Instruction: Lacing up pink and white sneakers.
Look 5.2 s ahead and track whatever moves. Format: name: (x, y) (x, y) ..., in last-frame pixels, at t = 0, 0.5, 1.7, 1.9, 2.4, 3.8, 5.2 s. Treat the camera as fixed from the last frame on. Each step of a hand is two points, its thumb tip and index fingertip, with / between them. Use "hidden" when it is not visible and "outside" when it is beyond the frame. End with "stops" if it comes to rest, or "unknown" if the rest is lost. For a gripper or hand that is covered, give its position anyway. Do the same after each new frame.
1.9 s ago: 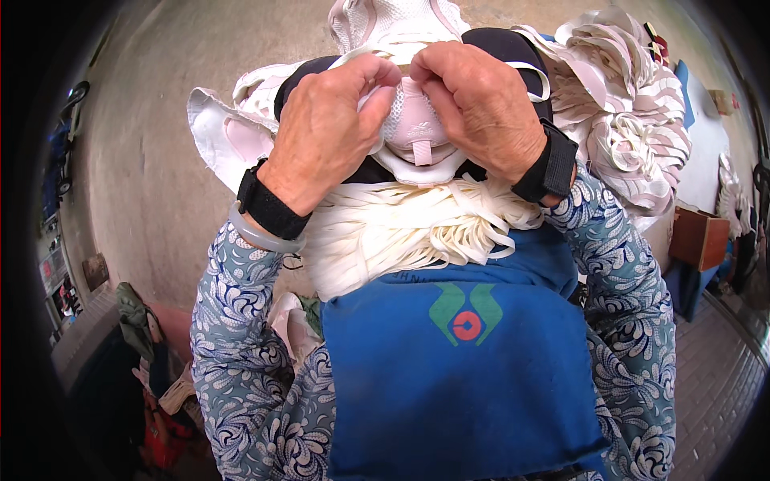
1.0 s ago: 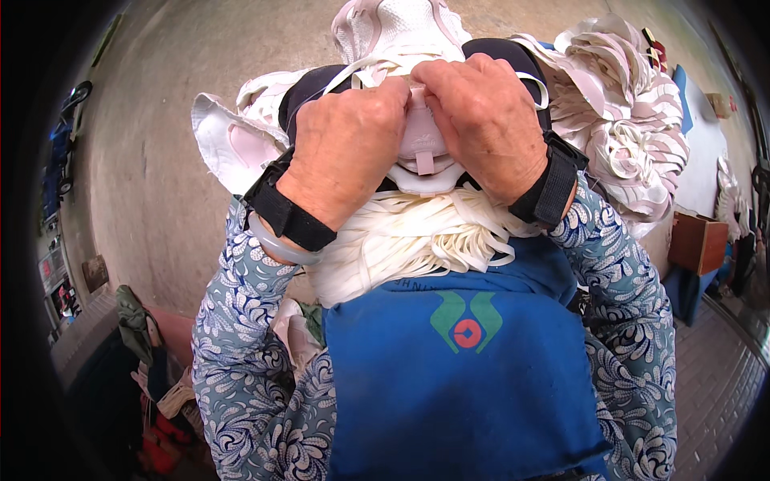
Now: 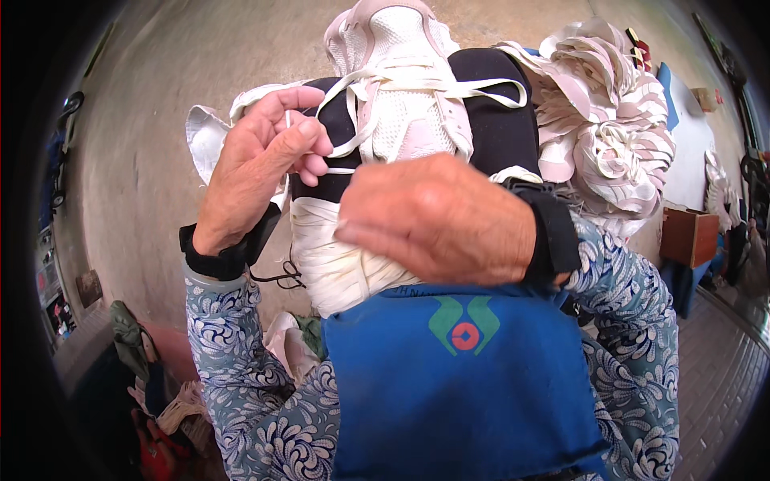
white flat shoelace: (391, 82) (395, 79) (405, 83) (403, 84) (404, 80) (408, 79) (415, 83)
left hand: (314, 118)/(328, 113) (392, 159)/(379, 148) (385, 123)/(385, 115) (380, 134)/(382, 126) (381, 120)/(381, 116) (396, 123)/(398, 119) (400, 107)/(393, 99)
right hand: (349, 247)/(370, 231) (296, 432)/(290, 421) (442, 123)/(443, 109) (436, 118)/(438, 109) (435, 118)/(436, 104) (439, 113)/(435, 103) (443, 111)/(442, 105)

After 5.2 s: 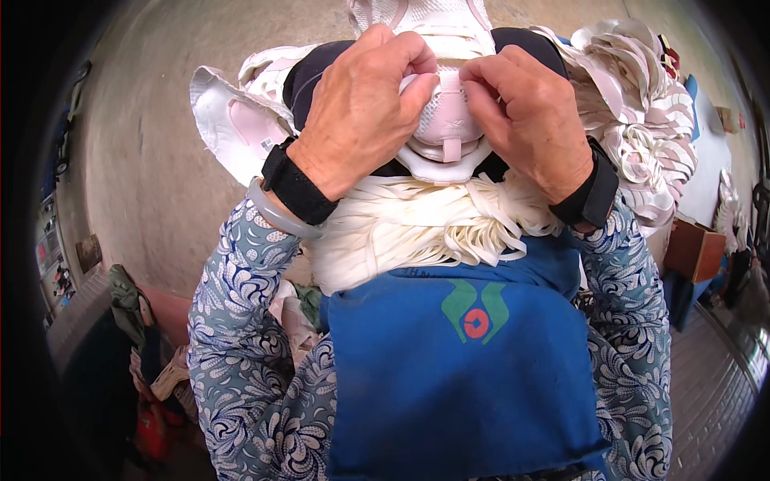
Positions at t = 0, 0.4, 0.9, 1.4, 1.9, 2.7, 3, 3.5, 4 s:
white flat shoelace: (445, 54) (448, 53) (444, 68) (439, 76) (425, 76) (448, 68) stops
left hand: (426, 79)/(419, 69) (429, 80)/(419, 70) (410, 112)/(399, 93) (375, 138)/(355, 136) (264, 164)/(249, 178) (405, 74)/(416, 62) (389, 76)/(402, 63) (416, 79)/(416, 67) (408, 86)/(411, 78)
right hand: (473, 88)/(474, 81) (468, 86)/(467, 78) (504, 80)/(503, 82) (552, 63)/(541, 71) (719, 164)/(716, 161) (492, 83)/(495, 77) (489, 86)/(495, 79) (489, 90)/(495, 91) (491, 93)/(493, 91)

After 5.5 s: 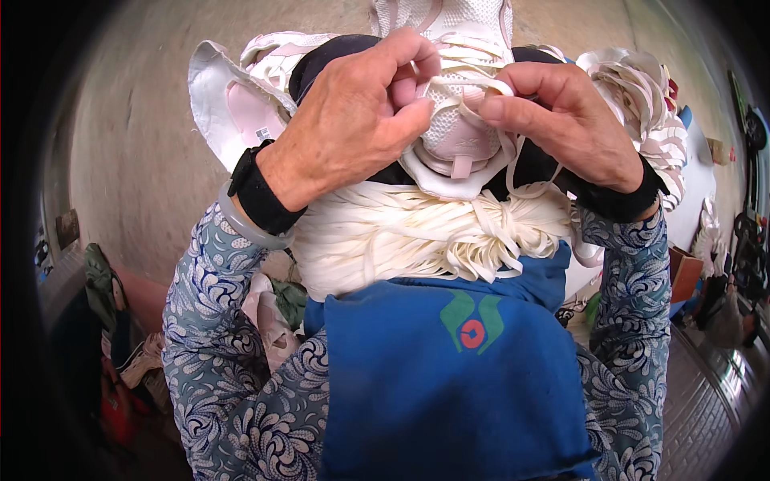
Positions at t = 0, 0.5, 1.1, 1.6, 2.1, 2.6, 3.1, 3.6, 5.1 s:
white flat shoelace: (466, 79) (476, 84) (467, 83) (466, 85) (447, 82) (459, 84) (461, 84) (478, 84) (476, 80)
left hand: (423, 102)/(429, 81) (454, 129)/(448, 109) (431, 112)/(423, 104) (432, 96)/(433, 86) (402, 96)/(396, 66) (346, 80)/(333, 93) (350, 74)/(341, 74) (439, 94)/(447, 78) (443, 75)/(438, 69)
right hand: (483, 107)/(487, 118) (490, 124)/(481, 128) (510, 109)/(513, 94) (568, 126)/(569, 120) (582, 130)/(579, 126) (505, 121)/(508, 103) (499, 113)/(498, 93) (516, 119)/(511, 93) (504, 109)/(502, 122)

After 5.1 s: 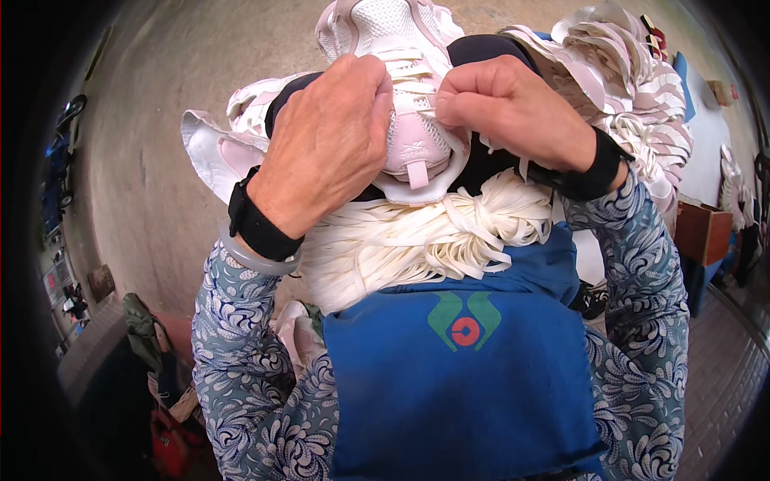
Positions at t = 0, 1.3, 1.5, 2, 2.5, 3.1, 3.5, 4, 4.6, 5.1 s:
white flat shoelace: (413, 91) (404, 96) (406, 98) (404, 94) (396, 87) (400, 81) (393, 83) (400, 96) (372, 93) (375, 100)
left hand: (380, 96)/(374, 93) (296, 160)/(292, 184) (280, 149)/(279, 172) (317, 134)/(309, 91) (343, 96)/(341, 76) (368, 105)/(367, 89) (359, 97)/(351, 109) (352, 92)/(348, 102) (359, 88)/(365, 99) (354, 107)/(356, 110)
right hand: (446, 111)/(453, 122) (516, 67)/(517, 68) (513, 73)/(518, 70) (513, 75)/(515, 68) (441, 105)/(433, 88) (445, 135)/(420, 96) (443, 143)/(415, 100) (462, 125)/(453, 97) (387, 112)/(395, 101) (402, 108)/(411, 113)

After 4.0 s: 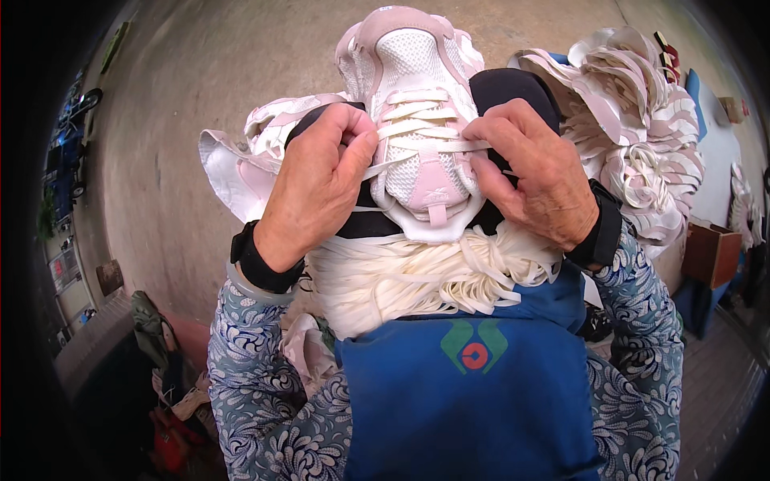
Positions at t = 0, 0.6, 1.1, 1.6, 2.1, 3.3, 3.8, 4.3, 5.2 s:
white flat shoelace: (421, 135) (394, 129) (397, 138) (423, 140) (427, 136) (413, 139) (422, 131) (421, 139) (420, 138)
left hand: (374, 128)/(370, 137) (381, 124)/(387, 135) (376, 143)/(377, 144) (363, 169)/(354, 198) (342, 171)/(331, 193) (181, 208)/(189, 183) (349, 192)/(358, 184) (346, 171)/(348, 168) (362, 155)/(363, 150)
right hand: (481, 165)/(473, 138) (408, 150)/(417, 139) (424, 151)/(432, 154) (496, 155)/(493, 127) (542, 150)/(538, 150) (539, 122)/(536, 118) (527, 156)/(508, 143) (504, 151)/(477, 132) (479, 165)/(476, 154)

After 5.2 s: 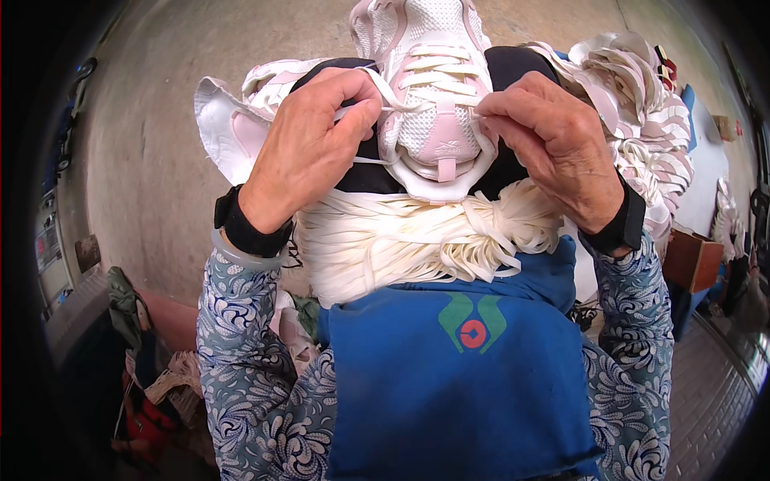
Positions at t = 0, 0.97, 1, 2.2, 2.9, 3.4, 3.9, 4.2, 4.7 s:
white flat shoelace: (436, 94) (433, 85) (431, 87) (443, 84) (445, 76) (437, 68) (446, 76) (451, 90) (475, 97)
left hand: (372, 106)/(371, 104) (374, 95)/(369, 85) (374, 95)/(368, 85) (404, 134)/(389, 98) (390, 121)/(394, 94) (390, 124)/(409, 103) (415, 139)/(426, 125) (517, 340)/(560, 333) (449, 205)/(472, 217)
right hand: (493, 125)/(491, 114) (494, 108)/(494, 99) (492, 106)/(491, 97) (481, 141)/(507, 117) (499, 128)/(501, 115) (474, 129)/(483, 116) (479, 150)/(480, 140) (462, 195)/(454, 186) (542, 427)/(536, 414)

